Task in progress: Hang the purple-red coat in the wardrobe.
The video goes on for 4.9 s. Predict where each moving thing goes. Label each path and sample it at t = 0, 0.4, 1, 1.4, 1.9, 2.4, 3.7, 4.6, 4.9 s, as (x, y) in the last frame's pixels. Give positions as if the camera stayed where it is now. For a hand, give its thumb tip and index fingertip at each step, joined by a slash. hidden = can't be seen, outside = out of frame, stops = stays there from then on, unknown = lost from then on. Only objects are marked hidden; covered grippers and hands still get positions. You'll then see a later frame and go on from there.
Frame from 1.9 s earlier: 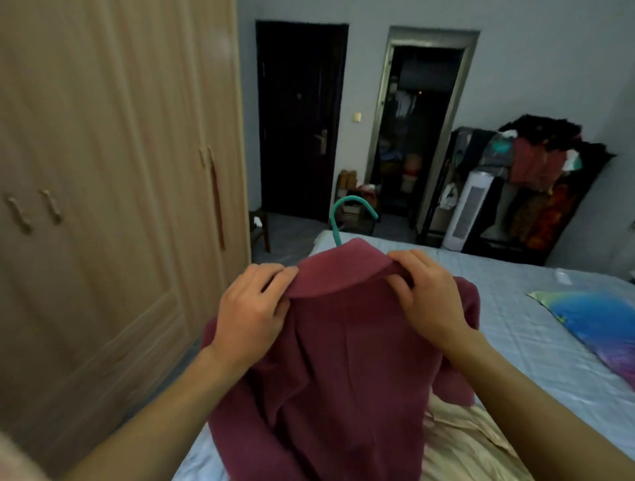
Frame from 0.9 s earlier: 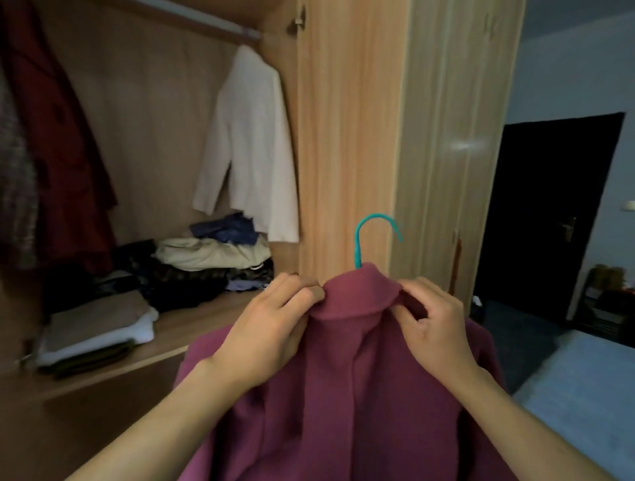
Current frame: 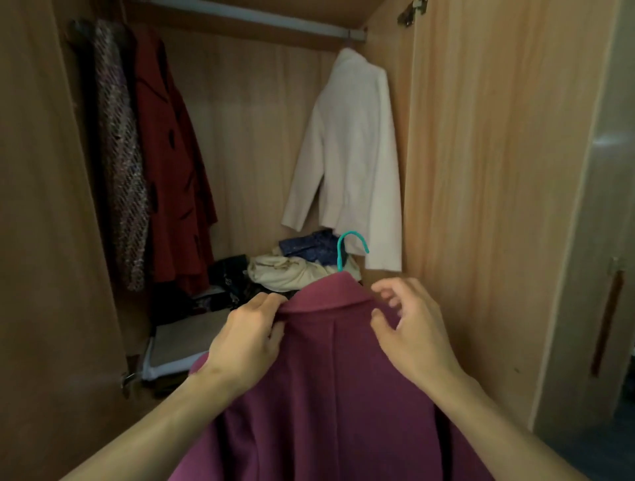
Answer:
purple-red coat on teal hanger: (332, 402) (327, 385) (322, 381) (321, 368) (306, 299) (310, 238) (317, 115) (344, 136) (349, 169)
left hand: (281, 322)/(290, 305) (294, 317)/(301, 305) (248, 300)/(253, 286) (279, 294)/(286, 280) (280, 230)/(281, 217) (284, 179)/(285, 166) (298, 56)/(295, 49) (329, 95)/(320, 80) (343, 109)/(335, 95)
right hand: (371, 315)/(369, 292) (287, 291)/(305, 305) (335, 309)/(321, 301) (342, 298)/(328, 283) (349, 249)/(347, 225) (353, 191)/(350, 176) (345, 58)/(340, 49) (344, 102)/(348, 73) (352, 124)/(352, 101)

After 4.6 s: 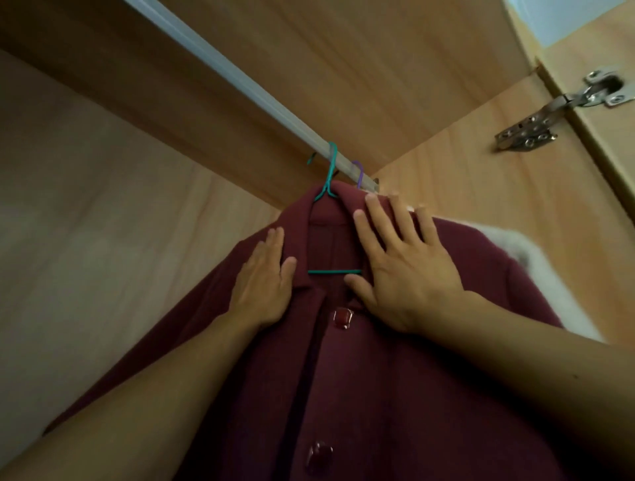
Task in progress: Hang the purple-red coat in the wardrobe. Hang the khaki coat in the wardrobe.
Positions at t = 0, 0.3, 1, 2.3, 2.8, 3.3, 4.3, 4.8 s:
purple-red coat on teal hanger: (342, 372) outside stops
left hand: (291, 257)/(277, 227) (314, 295)/(300, 266) outside unknown
right hand: (347, 271)/(363, 211) (378, 337)/(372, 273) outside unknown

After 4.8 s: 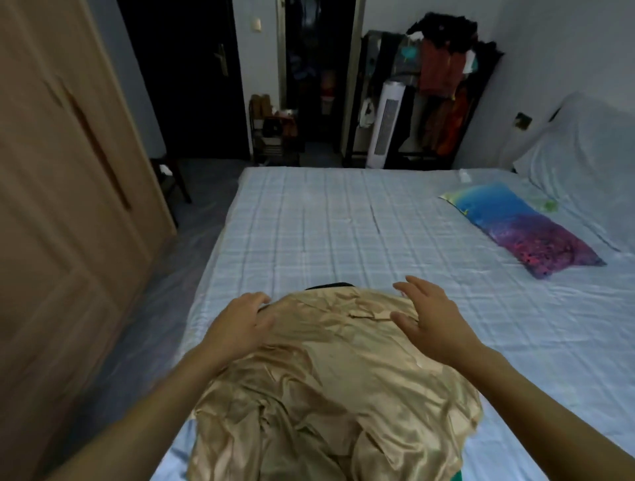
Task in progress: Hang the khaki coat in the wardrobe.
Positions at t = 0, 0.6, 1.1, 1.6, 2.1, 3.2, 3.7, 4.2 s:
khaki coat on pink hanger: (332, 392) (332, 392) (332, 392) (284, 387) (292, 385) (308, 324) hidden hidden
left hand: (280, 312)/(271, 304) (227, 302)/(221, 314) (212, 321)/(210, 336) (218, 349)/(210, 349) (220, 360)/(215, 351) (158, 284)/(132, 259) unknown
right hand: (392, 312)/(395, 282) (299, 279)/(296, 266) (255, 288)/(252, 288) (249, 313)/(246, 314) (256, 320)/(255, 319) (290, 214)/(292, 206) outside unknown

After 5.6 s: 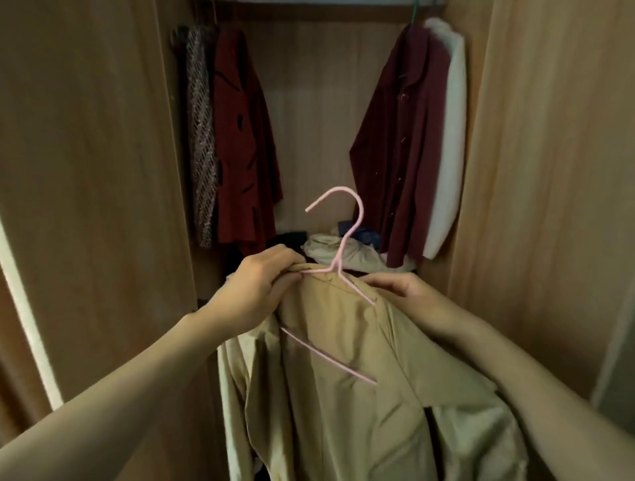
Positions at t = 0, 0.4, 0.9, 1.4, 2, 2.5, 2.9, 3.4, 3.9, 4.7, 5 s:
khaki coat on pink hanger: (357, 392) (298, 327) (302, 289) (329, 280) (327, 286) (339, 276) (350, 256) (346, 193) (348, 149) (373, 104) (382, 96)
left hand: (299, 270)/(308, 267) (266, 233)/(270, 231) (271, 204)/(281, 205) (281, 203)/(283, 203) (298, 218)/(305, 214) (298, 197)/(308, 195) (314, 191)/(319, 184) (314, 130)/(317, 126) (318, 97)/(321, 95) (344, 49)/(346, 46) (355, 36)/(357, 33)
right hand: (358, 289)/(342, 292) (341, 260)/(336, 245) (365, 215)/(362, 211) (382, 210)/(377, 204) (375, 224)/(369, 217) (390, 210)/(385, 205) (395, 195)/(392, 188) (394, 132)/(390, 124) (384, 89)/(381, 85) (401, 35)/(396, 31) (406, 21)/(402, 18)

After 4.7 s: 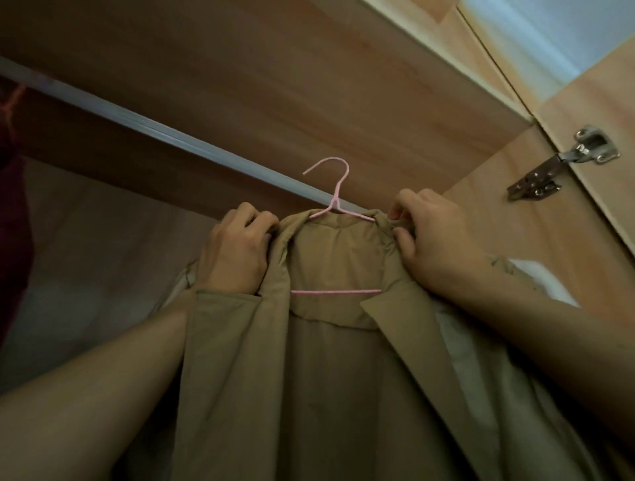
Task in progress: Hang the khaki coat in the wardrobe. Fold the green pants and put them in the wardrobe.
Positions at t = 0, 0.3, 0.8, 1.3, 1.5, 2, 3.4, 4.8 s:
khaki coat on pink hanger: (342, 372) (346, 349) (373, 363) (402, 413) (426, 427) (426, 427) (426, 427) hidden
left hand: (265, 233)/(271, 232) (284, 234)/(288, 230) (311, 269)/(315, 264) (355, 335)/(336, 303) (392, 344)/(365, 314) (389, 444)/(378, 394) unknown
right hand: (398, 231)/(394, 220) (390, 222)/(386, 216) (395, 244)/(390, 246) (414, 359)/(416, 293) (431, 371)/(438, 307) (418, 459)/(428, 361) unknown

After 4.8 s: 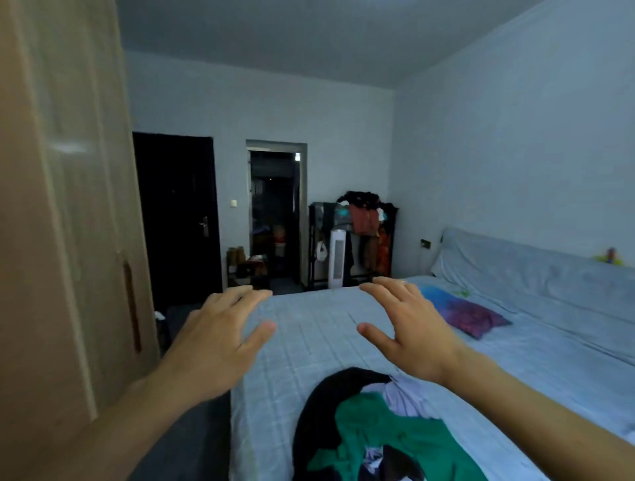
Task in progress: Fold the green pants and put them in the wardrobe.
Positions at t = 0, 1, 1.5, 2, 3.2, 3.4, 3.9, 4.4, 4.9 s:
green pants: (397, 436) (397, 436) (397, 436) (397, 436) (397, 436) (390, 429) (389, 363) (389, 315) (403, 272)
left hand: (274, 318)/(273, 285) (420, 348)/(413, 345) (398, 350)/(393, 346) (393, 353)/(385, 352) (378, 393)/(376, 390) (377, 383)/(376, 384) (372, 326)/(373, 325) (374, 277)/(376, 276) (366, 246)/(367, 247)
right hand: (357, 322)/(361, 287) (460, 364)/(456, 340) (442, 358)/(438, 344) (422, 351)/(417, 343) (382, 394)/(381, 390) (380, 390)/(377, 386) (378, 338)/(379, 341) (395, 312)/(396, 311) (404, 271)/(405, 264)

